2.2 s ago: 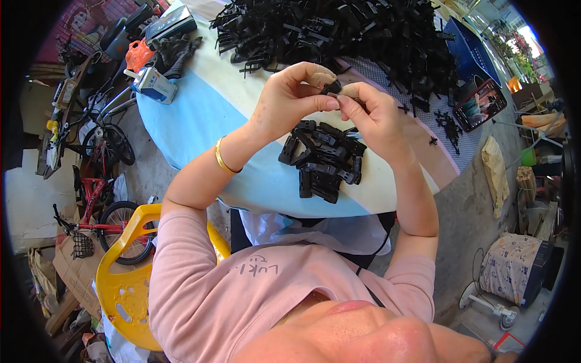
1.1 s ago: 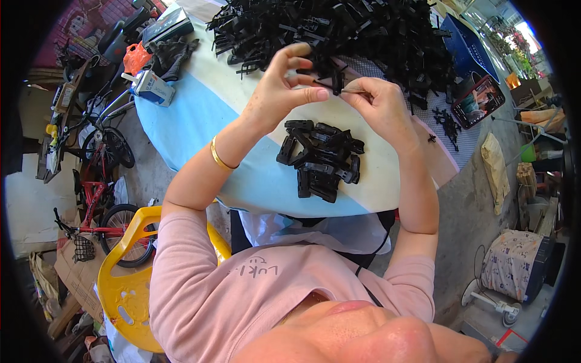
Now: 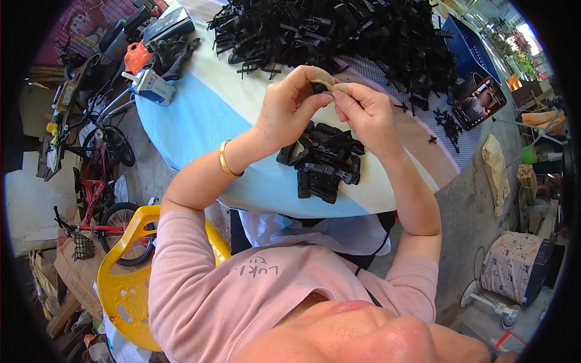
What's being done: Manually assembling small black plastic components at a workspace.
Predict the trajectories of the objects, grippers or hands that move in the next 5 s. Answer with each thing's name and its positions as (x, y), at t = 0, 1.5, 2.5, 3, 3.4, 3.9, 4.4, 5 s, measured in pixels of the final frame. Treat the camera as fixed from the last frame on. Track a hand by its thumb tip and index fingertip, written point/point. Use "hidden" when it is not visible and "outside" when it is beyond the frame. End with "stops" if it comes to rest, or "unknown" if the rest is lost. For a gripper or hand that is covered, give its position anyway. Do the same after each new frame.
small metal trimming blade: (336, 93) (338, 93) (345, 82) (335, 93) (329, 88) (328, 91) (354, 87) (331, 89)
black plastic component: (320, 88) (326, 88) (329, 140) stops
black plastic component: hidden hidden hidden (317, 73) (321, 81) (319, 88) (329, 95) (319, 84)
left hand: (327, 98)/(328, 81) (332, 104)/(328, 83) (332, 114)/(333, 100) (313, 79)/(321, 52) (330, 100)/(318, 70) (323, 96)/(321, 81) (326, 91)/(339, 76) (331, 99)/(330, 75)
right hand: (336, 94)/(328, 96) (341, 96)/(338, 98) (352, 83)/(348, 76) (332, 102)/(330, 92) (334, 89)/(330, 89) (333, 93)/(327, 100) (337, 93)/(344, 83) (336, 90)/(326, 89)

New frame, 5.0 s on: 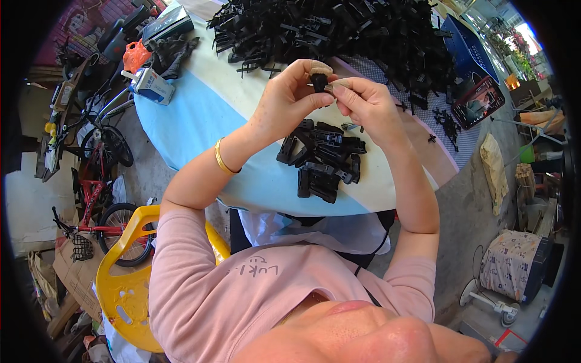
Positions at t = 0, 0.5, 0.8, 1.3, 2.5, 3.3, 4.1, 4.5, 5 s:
small metal trimming blade: (330, 87) (342, 93) (393, 69) (366, 79) (333, 87) (348, 95) (335, 91) (335, 94) (331, 91)
black plastic component: (319, 83) (326, 94) (334, 139) (329, 131) (329, 131) (329, 131) (329, 131) (329, 131) hidden
black plastic component: hidden hidden hidden (342, 68) (325, 81) (326, 102) (329, 85) (326, 85) (328, 131)
left hand: (331, 98)/(330, 74) (333, 109)/(334, 82) (344, 157)/(363, 122) (322, 77)/(323, 67) (327, 92)/(327, 69) (336, 116)/(336, 64) (333, 96)/(329, 82) (326, 99)/(327, 82) (336, 144)/(346, 122)
right hand: (336, 89)/(326, 88) (344, 96)/(341, 95) (390, 71)/(402, 68) (357, 80)/(359, 76) (343, 91)/(333, 89) (338, 106)/(343, 87) (345, 92)/(342, 90) (340, 97)/(338, 100) (342, 117)/(347, 103)

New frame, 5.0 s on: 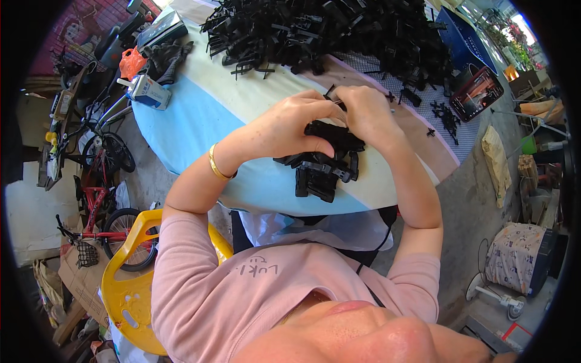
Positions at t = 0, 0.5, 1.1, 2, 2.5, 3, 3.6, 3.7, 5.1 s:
small metal trimming blade: (325, 89) (321, 86) (323, 87) (350, 83) (327, 88) (323, 91) (411, 96) (409, 97) (324, 86)
black plastic component: (338, 103) (313, 101) (316, 82) (322, 88) (315, 82) (311, 88) (335, 114) (334, 117) (320, 114)
black plastic component: (411, 97) (411, 97) (411, 97) (411, 97) (411, 97) (411, 97) (408, 94) (406, 94) (315, 77)
left hand: (332, 142)/(341, 120) (305, 87)/(331, 79) (323, 96)/(319, 74) (316, 85)/(328, 66) (326, 99)/(327, 71) (322, 99)/(322, 79) (336, 109)/(343, 87) (333, 110)/(340, 89) (324, 93)/(322, 67)
right hand: (339, 114)/(343, 101) (331, 101)/(329, 93) (332, 87)/(327, 89) (333, 94)/(340, 80) (335, 84)/(328, 88) (328, 89)/(319, 93) (418, 97)/(422, 91) (414, 97)/(418, 91) (336, 85)/(329, 81)

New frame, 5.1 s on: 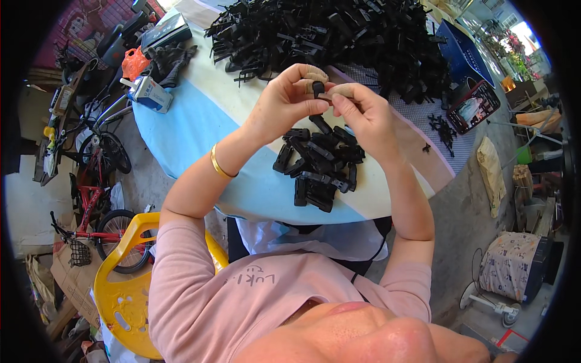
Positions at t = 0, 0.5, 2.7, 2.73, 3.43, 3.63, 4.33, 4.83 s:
small metal trimming blade: (325, 98) (322, 100) (399, 76) (397, 78) (347, 80) (365, 94) (347, 95) (326, 93)
black plastic component: (318, 89) (314, 95) (337, 128) (336, 136) (344, 138) stops
black plastic component: hidden hidden (386, 93) (385, 94) (329, 90) (323, 89) stops
left hand: (325, 104)/(324, 78) (325, 104)/(319, 87) (333, 140)/(340, 114) (334, 150)/(347, 125) (326, 99)/(328, 80) (311, 84)/(324, 76) (325, 104)/(314, 61) (316, 100)/(321, 80)
right hand: (338, 97)/(330, 93) (332, 100)/(321, 97) (383, 81)/(392, 73) (388, 78)/(398, 71) (345, 83)/(346, 74) (347, 94)/(348, 83) (330, 95)/(331, 94) (335, 94)/(330, 95)

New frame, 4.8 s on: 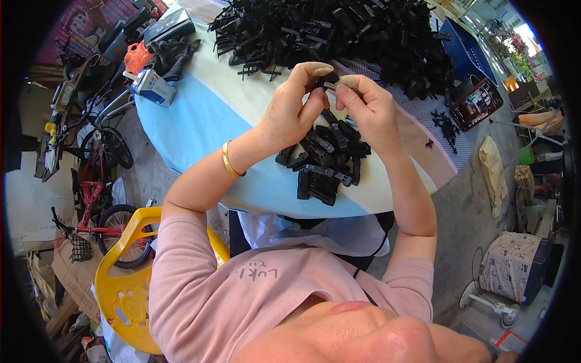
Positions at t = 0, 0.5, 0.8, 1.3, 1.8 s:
small metal trimming blade: (330, 86) (331, 90) (340, 95) (348, 95) (332, 95)
black plastic component: (324, 81) (325, 85) (318, 80) (329, 91) (323, 89)
left hand: (321, 93)/(326, 73) (327, 95)/(327, 79) (307, 69)/(324, 59) (336, 113)/(341, 75) (331, 105)/(333, 79)
right hand: (340, 87)/(335, 88) (336, 91)/(330, 93) (340, 99)/(345, 87) (339, 100)/(338, 90) (338, 95)/(331, 95)

